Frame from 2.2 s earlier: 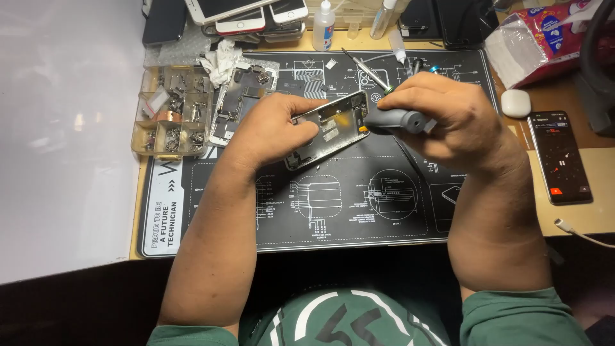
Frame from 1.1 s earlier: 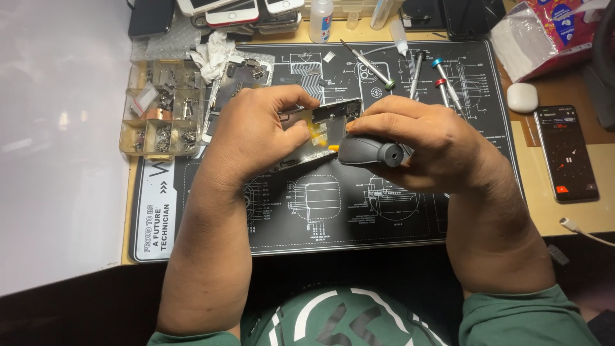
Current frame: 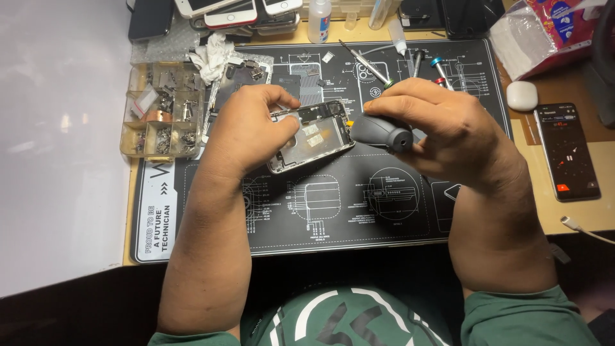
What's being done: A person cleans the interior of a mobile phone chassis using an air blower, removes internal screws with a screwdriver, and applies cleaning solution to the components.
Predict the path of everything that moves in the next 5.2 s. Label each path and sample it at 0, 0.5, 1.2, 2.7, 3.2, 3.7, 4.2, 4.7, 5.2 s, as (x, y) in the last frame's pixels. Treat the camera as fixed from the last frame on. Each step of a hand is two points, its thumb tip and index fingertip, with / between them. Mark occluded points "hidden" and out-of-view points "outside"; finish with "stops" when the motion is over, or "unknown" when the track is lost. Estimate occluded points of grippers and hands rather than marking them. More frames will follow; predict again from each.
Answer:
open silver phone chassis: (307, 136) (307, 138) (307, 137) (336, 169) (334, 170) (334, 170) (335, 168) (332, 159) (332, 161)
black rubber air blower with yellow nozzle: (381, 133) (390, 136) (413, 147) (458, 133) (448, 128) stops
red-capped precision screwdriver: (442, 84) (442, 84) (442, 84) (442, 84) (442, 84) (481, 57) (392, 74) (347, 110) (342, 112)
left hand: (287, 125)/(301, 108) (280, 125)/(295, 114) (280, 122)/(294, 116) (315, 153)/(324, 147) (293, 130)/(303, 116) (295, 131)/(305, 125) (304, 148)/(320, 146) (305, 142)/(316, 134) (304, 143)/(315, 131)
right hand: (378, 135)/(369, 106) (377, 121)/(369, 103) (377, 130)/(367, 116) (414, 136)/(446, 103) (440, 92)/(453, 98) (480, 30)/(485, 43) (391, 85)/(420, 4) (357, 119)/(348, 70) (350, 118)/(339, 72)

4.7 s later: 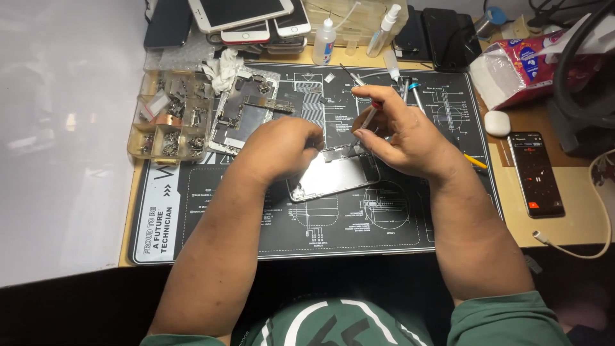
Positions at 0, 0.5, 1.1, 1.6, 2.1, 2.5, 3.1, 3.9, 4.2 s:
open silver phone chassis: (332, 171) (332, 173) (332, 173) (332, 173) (333, 172) (333, 173) (333, 173) (338, 184) (338, 184)
red-capped precision screwdriver: (367, 121) (363, 123) (353, 139) (351, 136) (351, 137) (349, 140) (350, 133) (371, 85) (356, 91)
left hand: (309, 154)/(319, 147) (308, 154)/(318, 144) (308, 154)/(318, 142) (308, 154)/(319, 144) (309, 154)/(319, 144) (310, 154)/(320, 142) (309, 154)/(319, 145) (295, 95)/(301, 94) (287, 101)/(304, 97)
right hand: (360, 134)/(354, 90) (354, 133)/(346, 92) (348, 137)/(335, 111) (352, 130)/(342, 105) (355, 133)/(341, 110) (351, 138)/(335, 114) (349, 144)/(334, 104) (361, 86)/(386, 68) (346, 91)/(365, 84)

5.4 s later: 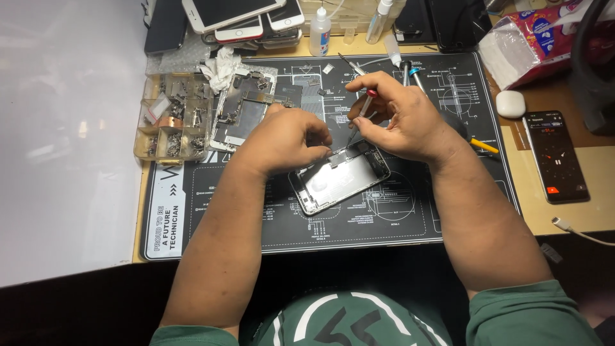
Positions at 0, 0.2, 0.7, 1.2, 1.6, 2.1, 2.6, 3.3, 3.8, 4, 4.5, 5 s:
red-capped precision screwdriver: (362, 112) (362, 113) (360, 114) (355, 121) (351, 132) (350, 130) (349, 130) (363, 96) (350, 86) (348, 86) (358, 81) (392, 81)
left hand: (321, 153)/(326, 148) (326, 155)/(331, 149) (325, 155)/(327, 152) (324, 155)/(328, 152) (326, 155)/(328, 151) (318, 142)/(327, 141) (317, 137)/(327, 133) (327, 133)/(327, 130) (306, 108)/(307, 99) (317, 115)/(316, 103) (320, 117)/(319, 106) (321, 116)/(323, 108)
right hand: (358, 122)/(349, 90) (359, 120)/(350, 89) (357, 125)/(346, 91) (350, 127)/(335, 94) (356, 129)/(330, 98) (345, 134)/(333, 108) (347, 136)/(330, 106) (359, 103)/(364, 60) (349, 84)/(364, 77) (344, 83)/(360, 77) (356, 79)/(371, 73) (386, 87)/(385, 64)

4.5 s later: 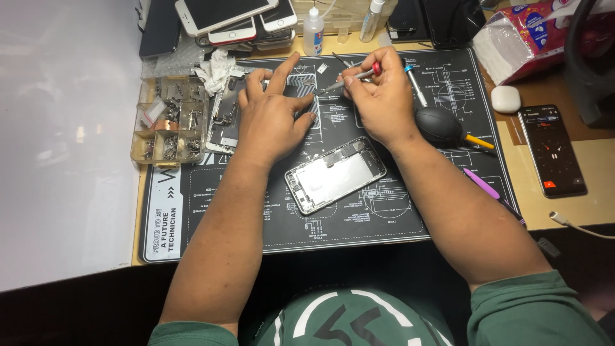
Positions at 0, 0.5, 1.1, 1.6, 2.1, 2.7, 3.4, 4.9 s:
open silver phone chassis: (335, 175) (335, 175) (329, 182) (322, 181) stops
red-capped precision screwdriver: (352, 79) (385, 78) (373, 106) (362, 111) (360, 111) (354, 117) stops
left hand: (315, 116)/(314, 105) (316, 115)/(318, 107) (320, 163)/(321, 159) (309, 160)/(310, 157) (309, 160)/(309, 158) (323, 157)/(310, 155) (322, 158)/(309, 155) (296, 96)/(299, 97)
right hand: (350, 77)/(364, 71) (378, 85)/(377, 62) (372, 108)/(367, 91) (361, 116)/(352, 96) (357, 117)/(350, 97) (349, 119)/(334, 92) (350, 121)/(330, 94) (348, 129)/(334, 88)

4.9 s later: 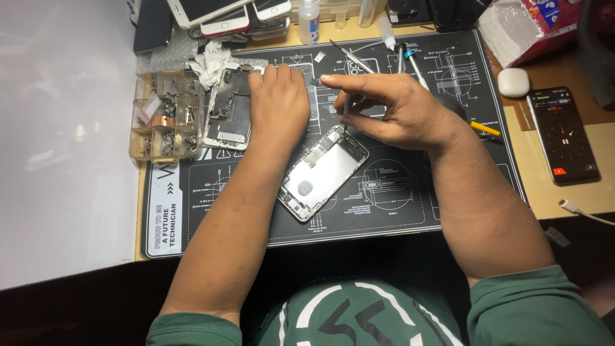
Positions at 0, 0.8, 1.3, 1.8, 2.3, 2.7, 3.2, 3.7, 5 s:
red-capped precision screwdriver: (346, 106) (349, 105) (350, 107) (350, 106) (347, 108) (345, 102) (340, 101) (342, 100) (354, 97)
left hand: (292, 87)/(295, 88) (335, 130)/(325, 137) (327, 126)/(326, 133) (323, 128)/(330, 131) (308, 120)/(320, 119) (308, 119)/(320, 118) (325, 136)/(329, 137) (331, 141)/(336, 139) (324, 128)/(329, 128)
right hand: (343, 120)/(326, 78) (348, 118)/(330, 75) (349, 114)/(331, 79) (349, 115)/(331, 79) (336, 128)/(322, 89) (346, 114)/(324, 73) (339, 113)/(324, 65) (341, 111)/(326, 63) (356, 109)/(335, 68)

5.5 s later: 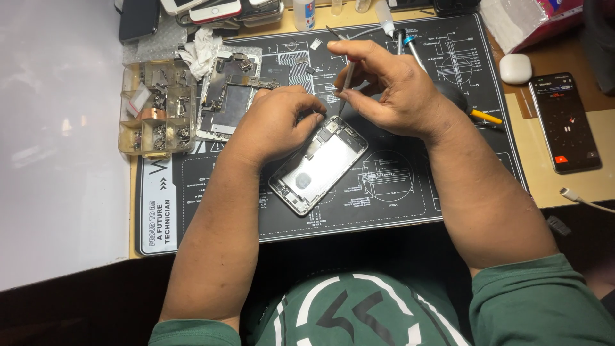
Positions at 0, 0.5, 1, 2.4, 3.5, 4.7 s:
red-capped precision screwdriver: (346, 83) (344, 81) (344, 81) (337, 86) (345, 66) (337, 81)
left hand: (319, 118)/(325, 116) (319, 119)/(325, 117) (319, 119)/(324, 117) (319, 120)/(322, 118) (322, 117)/(319, 111) (316, 121)/(311, 121)
right hand: (344, 94)/(331, 47) (343, 92)/(332, 43) (342, 92)/(331, 44) (335, 90)/(320, 53) (340, 81)/(348, 10) (337, 96)/(325, 38)

